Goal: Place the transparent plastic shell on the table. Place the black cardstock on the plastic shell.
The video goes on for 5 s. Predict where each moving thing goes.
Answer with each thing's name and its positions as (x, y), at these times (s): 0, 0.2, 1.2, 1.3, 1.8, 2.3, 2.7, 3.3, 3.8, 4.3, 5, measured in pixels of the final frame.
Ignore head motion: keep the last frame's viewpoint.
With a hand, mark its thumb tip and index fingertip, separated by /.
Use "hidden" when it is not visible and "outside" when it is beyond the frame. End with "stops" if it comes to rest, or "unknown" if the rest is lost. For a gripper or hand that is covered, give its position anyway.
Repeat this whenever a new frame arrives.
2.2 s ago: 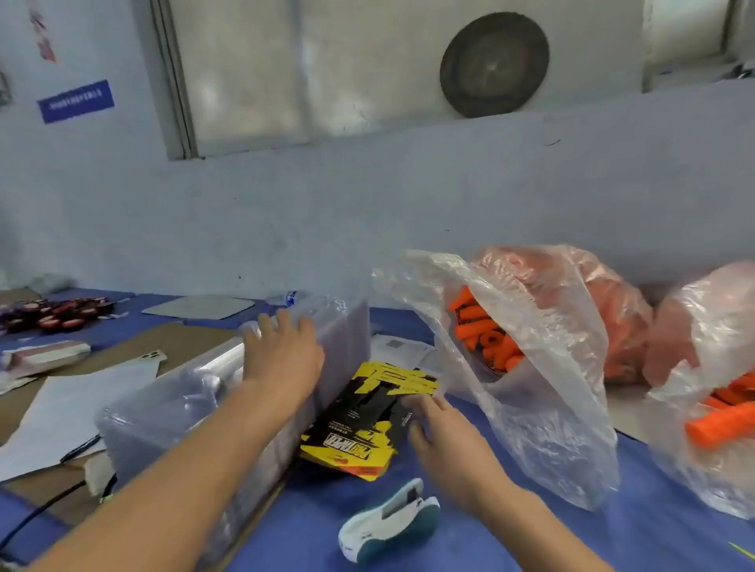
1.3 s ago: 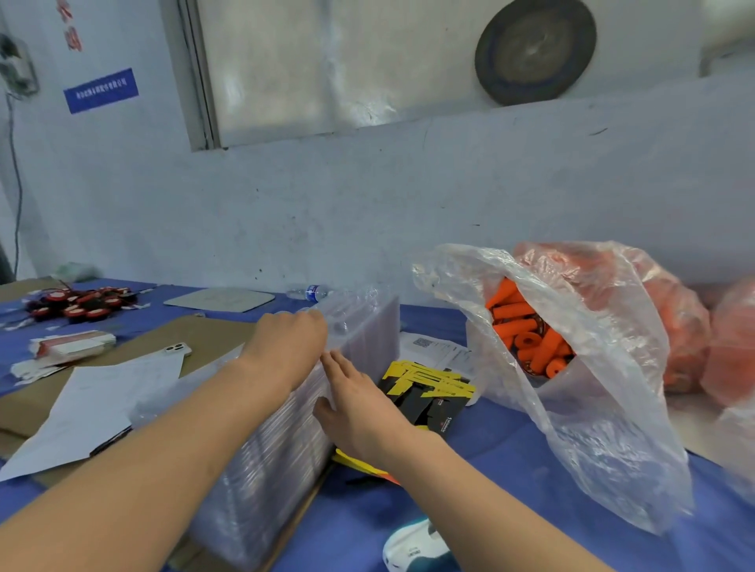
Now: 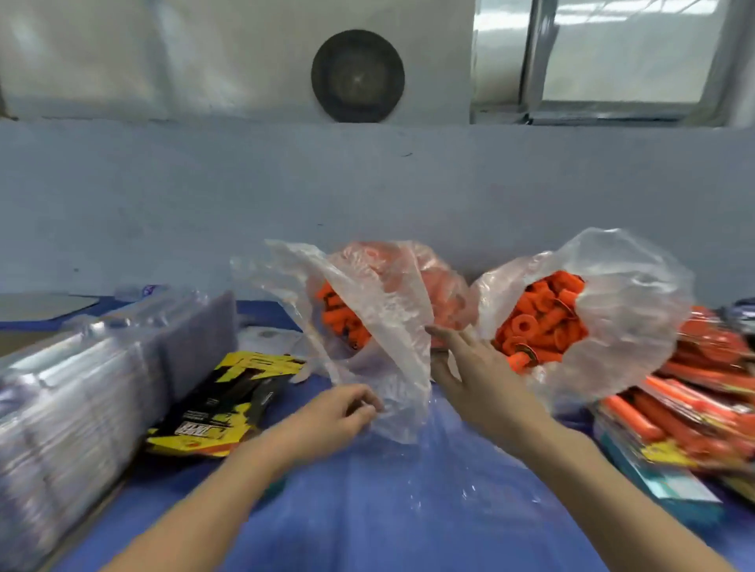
clear plastic clamshell: (431, 466) (460, 500) stops
black and yellow backing card: (224, 403) (224, 403) (224, 403) (224, 403) (224, 403) (231, 395) (238, 390) (355, 408) (377, 467) (374, 503) (370, 512)
black and yellow backing card: hidden hidden hidden hidden hidden hidden hidden (355, 407) (377, 465) (375, 501) (370, 510)
left hand: (371, 409)/(381, 414) (397, 446)/(401, 451) (498, 384)/(503, 382) (510, 368)/(510, 362) (395, 383)/(392, 392) (256, 415)/(238, 416) (209, 382)/(216, 384) (322, 370)/(317, 391) (302, 430)/(305, 424) (308, 456)/(310, 454) (309, 462)/(306, 462)
right hand: (435, 355)/(424, 318) (446, 429)/(437, 399) (499, 391)/(488, 386) (517, 392)/(504, 387) (437, 392)/(425, 391) (367, 403)/(354, 396) (372, 401)/(357, 394) (423, 364)/(407, 368) (434, 415)/(427, 422) (439, 436)/(436, 426) (440, 452)/(433, 440)

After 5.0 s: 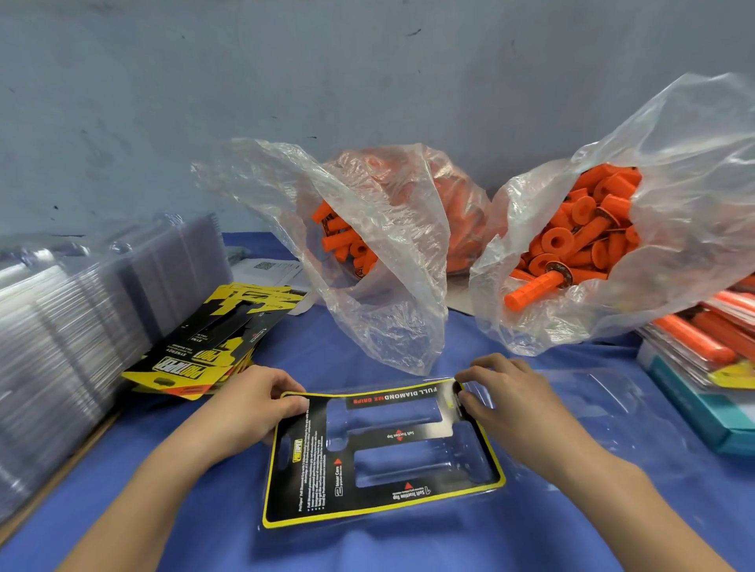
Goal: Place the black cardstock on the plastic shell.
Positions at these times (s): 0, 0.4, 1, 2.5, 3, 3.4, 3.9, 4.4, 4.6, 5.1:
black and yellow backing card: (380, 448) (375, 450) (371, 448) (369, 457) (344, 419) (387, 444) stops
black and yellow backing card: (380, 447) (368, 445) (365, 443) (389, 437) (519, 266) (469, 284) (410, 305) (213, 338) (227, 356) (218, 357)
left hand: (308, 398)/(304, 398) (306, 394)/(301, 403) (301, 388)/(301, 395) (303, 383)/(312, 382) (306, 390)/(318, 392) (308, 389)/(319, 388) (287, 295)/(333, 298) (111, 358)/(131, 370) (131, 352)/(111, 374) (369, 339)/(370, 315)
right hand: (460, 384)/(451, 370) (459, 397)/(452, 379) (460, 399)/(453, 376) (359, 370)/(364, 370) (564, 234)/(564, 228) unknown

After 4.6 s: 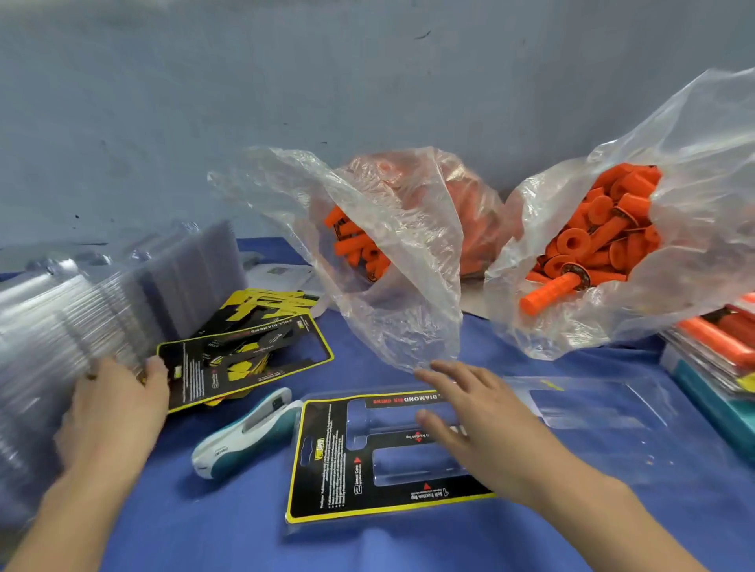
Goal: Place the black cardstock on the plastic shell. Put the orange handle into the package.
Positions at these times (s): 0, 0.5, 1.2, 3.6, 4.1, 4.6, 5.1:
orange handlebar grip: (552, 291) (552, 291) (578, 280) (433, 389) (440, 358) (443, 425) (443, 462)
left hand: (151, 358)/(133, 379) (386, 345)/(385, 320) (548, 297)/(543, 281) (438, 396)/(454, 353) (421, 374)/(397, 314) (447, 445)/(451, 411) (450, 471)/(452, 441)
right hand: (418, 407)/(410, 361) (420, 367)/(423, 315) (598, 307)/(592, 294) (415, 399)/(416, 363) (434, 362)/(426, 347) (541, 363)/(503, 340) (484, 389)/(458, 373)

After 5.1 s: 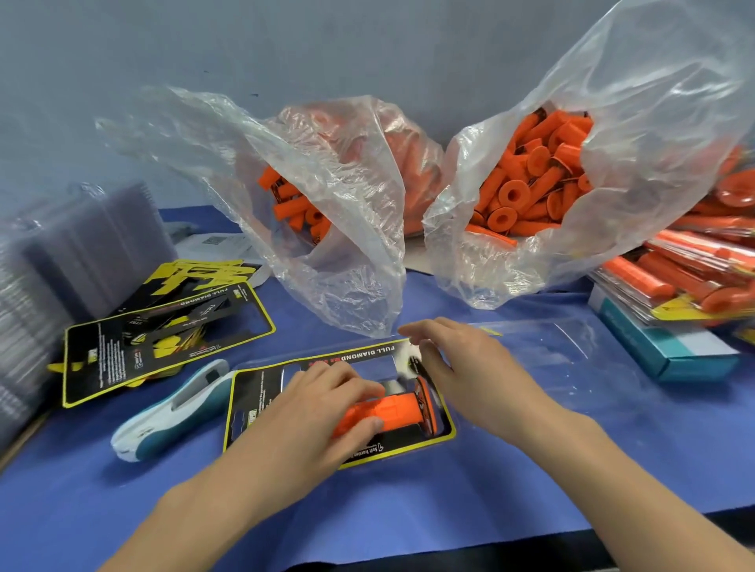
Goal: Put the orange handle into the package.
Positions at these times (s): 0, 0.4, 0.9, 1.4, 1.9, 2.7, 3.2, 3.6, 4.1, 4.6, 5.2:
orange handlebar grip: (383, 414) (368, 420) (368, 420) (371, 397) (368, 404) (355, 392) (364, 394) (382, 409) (375, 397) stops
orange handlebar grip: (491, 236) (491, 236) (491, 236) (491, 236) (491, 236) (491, 236) (491, 236) (491, 236) (491, 236) (487, 242) (515, 254)
left hand: (387, 421)/(392, 392) (333, 265)/(340, 253) (417, 355)/(415, 344) (391, 409)/(394, 387) (390, 411)/(395, 388) (369, 395)/(378, 375) (375, 399)/(382, 381) (396, 418)/(400, 395) (422, 252)/(429, 252) (505, 250)/(513, 254) (510, 253)/(497, 201)
right hand: (423, 340)/(398, 327) (413, 261)/(391, 251) (441, 268)/(420, 265) (419, 384)/(412, 398) (406, 416)/(403, 397) (428, 390)/(411, 373) (409, 405)/(400, 393) (438, 354)/(427, 365) (489, 225)/(481, 221) (480, 250)/(494, 256) (487, 284)/(484, 233)

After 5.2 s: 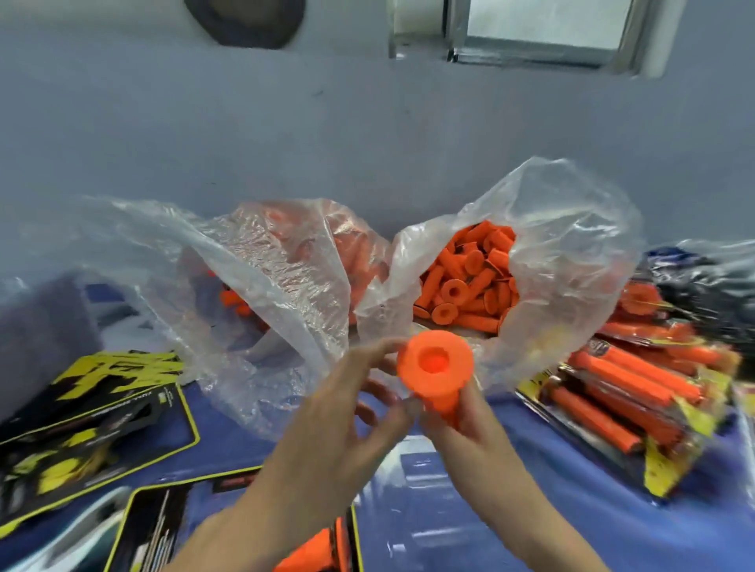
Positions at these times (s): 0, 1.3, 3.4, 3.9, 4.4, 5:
orange handlebar grip: (439, 380) (378, 450) (409, 391) (425, 347) (415, 376) (413, 376)
left hand: (423, 401)/(412, 345) (323, 488)/(312, 459) (230, 331)/(252, 333) unknown
right hand: (413, 412)/(407, 364) (350, 490)/(338, 459) (383, 397)/(396, 399) (417, 358)/(415, 340) (412, 354)/(409, 356) (263, 409)/(254, 390)

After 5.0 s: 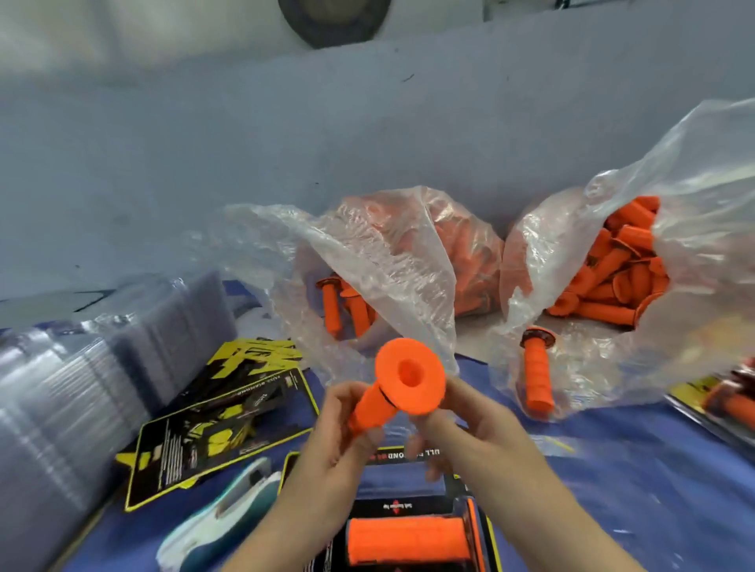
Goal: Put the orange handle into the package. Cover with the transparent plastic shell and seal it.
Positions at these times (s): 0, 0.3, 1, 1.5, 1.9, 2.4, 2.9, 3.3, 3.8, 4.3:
clear plastic clamshell: (513, 507) (513, 507) (513, 507) (513, 507) (513, 507) (513, 507) (513, 507) (513, 507) (511, 501) (517, 481)
black and yellow backing card: (389, 509) (389, 509) (389, 509) (389, 509) (389, 509) (389, 509) (389, 509) (389, 509) (389, 509) (405, 501)
orange handlebar grip: (413, 539) (413, 539) (413, 539) (413, 539) (413, 539) (413, 539) (413, 539) (413, 539) (413, 539) (426, 557)
orange handlebar grip: (387, 395) (401, 407) (425, 409) (400, 424) (389, 466) (387, 479) (383, 482) (396, 491) (385, 494) (401, 497)
left hand: (388, 432)/(384, 397) (402, 435)/(398, 400) (409, 441)/(391, 377) (376, 423)/(369, 407) (341, 451)/(336, 500) (337, 457)/(322, 497) (330, 455)/(312, 490) (375, 472)/(371, 469) (269, 509)/(260, 533) (312, 526)/(289, 515)
right hand: (398, 404)/(390, 386) (435, 440)/(405, 401) (448, 397)/(428, 395) (392, 391)/(371, 401) (439, 461)/(429, 439) (437, 469)/(427, 454) (452, 470)/(462, 495) (463, 469)/(460, 486) outside (562, 568)/(562, 559)

